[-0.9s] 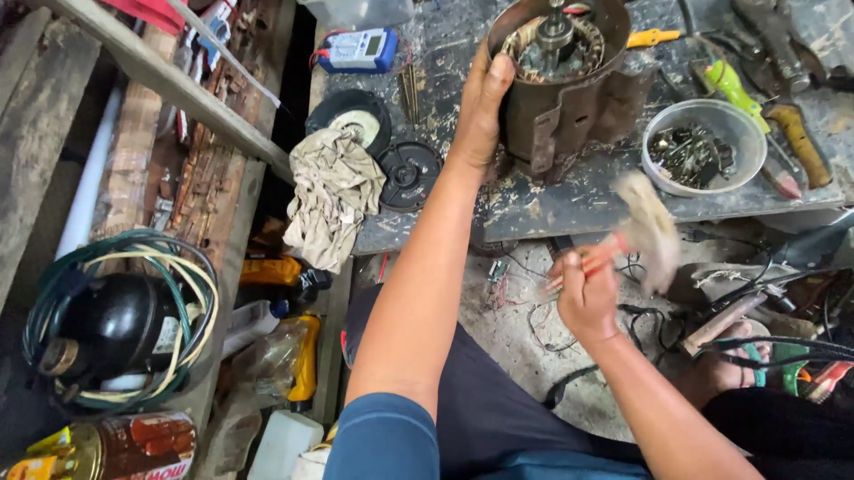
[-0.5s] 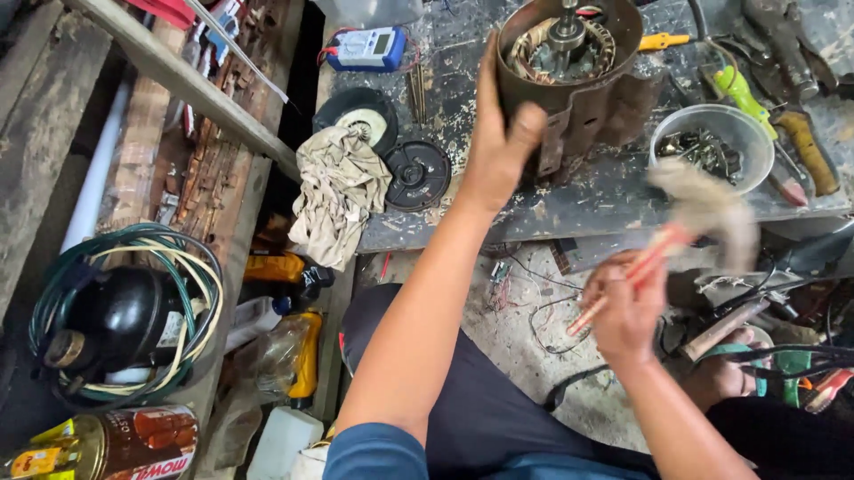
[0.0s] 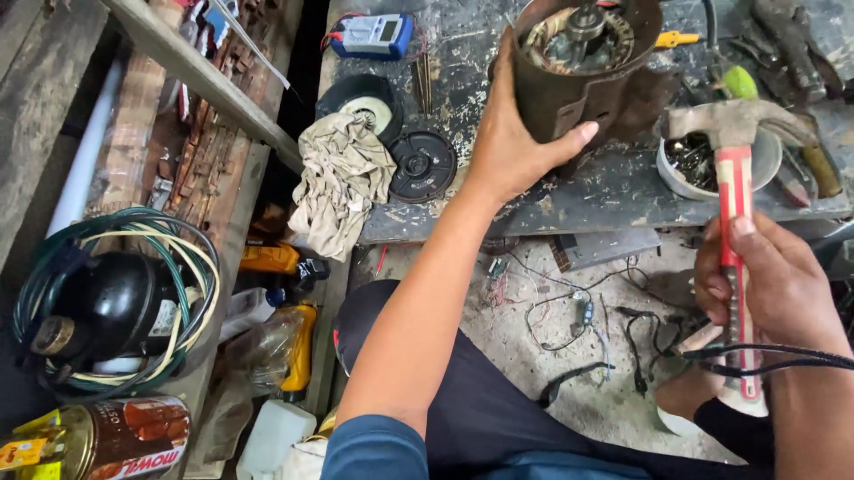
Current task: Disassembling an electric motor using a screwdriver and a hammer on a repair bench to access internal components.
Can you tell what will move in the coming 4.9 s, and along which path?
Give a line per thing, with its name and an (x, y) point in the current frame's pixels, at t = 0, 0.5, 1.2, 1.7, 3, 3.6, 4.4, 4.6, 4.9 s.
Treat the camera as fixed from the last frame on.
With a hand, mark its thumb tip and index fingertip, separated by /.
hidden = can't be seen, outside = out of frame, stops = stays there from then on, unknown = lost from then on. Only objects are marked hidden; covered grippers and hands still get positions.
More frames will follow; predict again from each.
claw hammer with red and white handle: (735, 220) (717, 215) (666, 234) (708, 237) (692, 242) (689, 240) (657, 136) (700, 108) (740, 108)
rusty brown electric motor: (587, 75) (589, 70) (581, 78) (581, 78) (582, 76) (592, 74) (585, 73) (598, 67) (628, 62)
left hand: (589, 126)/(504, 26) (577, 119)/(508, 37) (561, 121)/(509, 61) (575, 171)/(504, 75) (569, 166)/(515, 90) (565, 164)/(505, 89) (566, 156)/(527, 76) (588, 158)/(531, 78) (629, 144)/(545, 79)
right hand: (745, 216)/(724, 231) (722, 211)/(705, 233) (665, 231)/(650, 245) (706, 236)/(679, 245) (695, 245)/(671, 255) (674, 241)/(654, 253) (604, 149)/(645, 137) (639, 136)/(675, 123) (689, 106)/(721, 104)

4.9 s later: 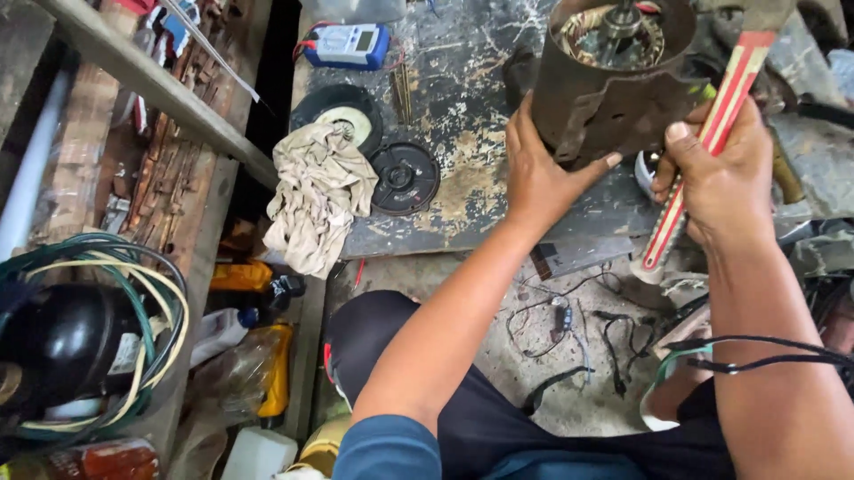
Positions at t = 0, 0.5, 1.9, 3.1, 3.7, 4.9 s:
claw hammer with red and white handle: (718, 123) (720, 200) (730, 223) (709, 230) (696, 231) (715, 267)
rusty brown electric motor: (611, 77) (614, 74) (601, 84) (600, 92) (597, 97) (533, 116)
left hand: (615, 157)/(530, 93) (597, 150)/(535, 64) (592, 166)/(528, 78) (582, 163)/(528, 95) (579, 169)/(528, 118) (560, 174)/(529, 131)
right hand: (670, 120)/(700, 119) (710, 191)/(690, 192) (727, 202)/(720, 197) (701, 213)/(698, 205) (692, 212)/(687, 214) (719, 217)/(720, 227)

